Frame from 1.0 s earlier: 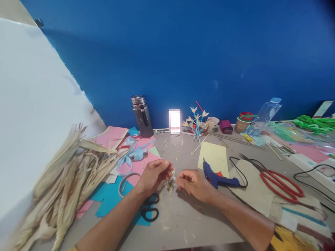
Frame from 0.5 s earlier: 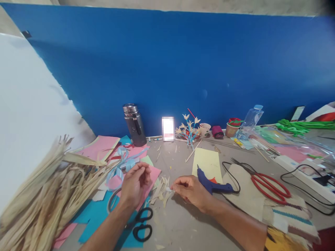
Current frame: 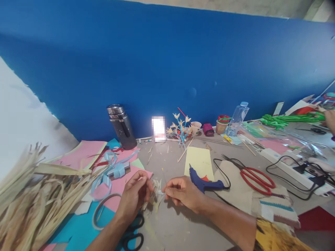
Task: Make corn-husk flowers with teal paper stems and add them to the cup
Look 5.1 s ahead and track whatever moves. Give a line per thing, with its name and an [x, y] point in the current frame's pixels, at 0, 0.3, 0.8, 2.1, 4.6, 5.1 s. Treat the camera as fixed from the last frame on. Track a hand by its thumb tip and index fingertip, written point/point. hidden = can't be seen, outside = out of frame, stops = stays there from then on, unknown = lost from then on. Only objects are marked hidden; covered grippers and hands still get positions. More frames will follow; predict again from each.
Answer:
corn-husk flower sprig with teal stem: [181, 128] [181, 128] [181, 128] [180, 125] [192, 79] [191, 96]
left hand: [149, 176]/[147, 182] [148, 175]/[145, 185] [153, 180]/[154, 183] [158, 181]/[157, 187] unknown
right hand: [163, 192]/[163, 195] [168, 191]/[165, 189] [167, 193]/[171, 197] [183, 138]/[185, 142] [191, 112]/[192, 113] [188, 120]/[189, 121]

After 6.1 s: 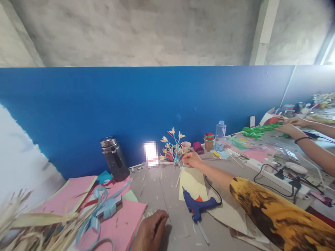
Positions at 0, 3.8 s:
right hand: [181, 156]/[181, 157] outside

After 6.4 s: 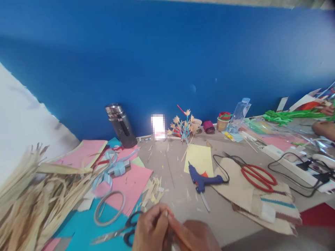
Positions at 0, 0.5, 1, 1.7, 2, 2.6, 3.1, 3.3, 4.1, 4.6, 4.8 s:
small piece of white tape: hidden [178, 200] [179, 204] [184, 202] [181, 203] [181, 205] [184, 211] [189, 204] [184, 220] [183, 203] [178, 198]
left hand: [171, 208]/[172, 222] [176, 201]/[181, 198] [175, 205]/[180, 200] [180, 205]/[187, 205] [177, 203]/[184, 206] [175, 203]/[182, 205] [179, 209]/[176, 226] [159, 197]/[157, 224] [179, 211]/[176, 229] [166, 194]/[164, 208] [171, 200]/[170, 203]
right hand: [174, 245]/[165, 219] [184, 227]/[174, 198] [186, 227]/[176, 203] [187, 200]/[185, 206] [185, 203]/[182, 209] [183, 200]/[182, 206] [182, 214]/[186, 224] [190, 203]/[189, 212] [183, 208]/[190, 224] [189, 198]/[183, 205] [188, 201]/[177, 200]

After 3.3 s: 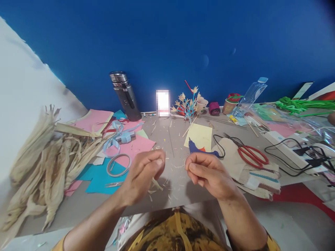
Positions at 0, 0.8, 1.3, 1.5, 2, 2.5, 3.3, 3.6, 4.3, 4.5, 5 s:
small piece of white tape: [185, 166] [180, 177] [181, 164] [177, 161] [179, 163] [181, 165] [177, 172] [172, 162] [178, 166] [179, 166] [178, 170]
left hand: [161, 157]/[158, 175] [176, 170]/[173, 182] [167, 157]/[164, 167] [170, 161]/[170, 163] [185, 166]/[177, 163] [182, 163]/[182, 165] [170, 165]/[175, 169] [160, 155]/[165, 159] [178, 171]/[176, 169] [174, 169]/[178, 170] [170, 175]/[179, 173]
right hand: [187, 165]/[185, 172] [180, 169]/[184, 180] [186, 161]/[180, 167] [185, 163]/[176, 161] [186, 170]/[176, 158] [185, 173]/[179, 159] [185, 170]/[175, 169] [183, 178]/[173, 162] [186, 181]/[179, 168] [185, 180]/[178, 168] [184, 182]/[177, 164]

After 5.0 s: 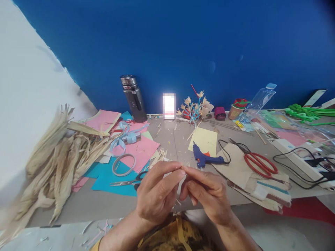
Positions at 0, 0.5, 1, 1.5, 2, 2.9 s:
small piece of white tape: [183, 172] [180, 172] [178, 170] [175, 165] [177, 166] [177, 167]
left hand: [175, 177]/[184, 176] [176, 175]/[183, 175] [172, 171]/[178, 175] [173, 167]/[173, 169] [172, 168]/[176, 172] [173, 169]/[175, 172]
right hand: [188, 186]/[182, 166] [187, 186]/[177, 168] [183, 185]/[176, 165] [183, 180]/[174, 165] [183, 180]/[176, 165] [184, 182]/[177, 167]

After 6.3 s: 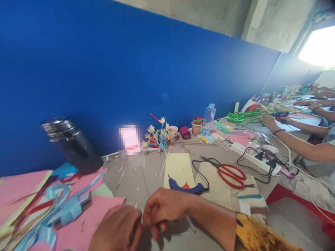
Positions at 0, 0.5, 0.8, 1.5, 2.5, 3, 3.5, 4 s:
light blue paper strip: [43, 227] [43, 227] [43, 227] [43, 227] [51, 232] hidden hidden hidden
left hand: [136, 218]/[136, 230] [132, 203]/[138, 209] [140, 222]/[148, 230] [161, 237]/outside [90, 185]/[84, 190] unknown
right hand: [148, 229]/[149, 227] [152, 191]/[147, 195] [148, 194]/[147, 202] [147, 196]/[154, 214] [141, 227]/[150, 228] [145, 216]/[148, 218] [183, 231]/[179, 225] outside

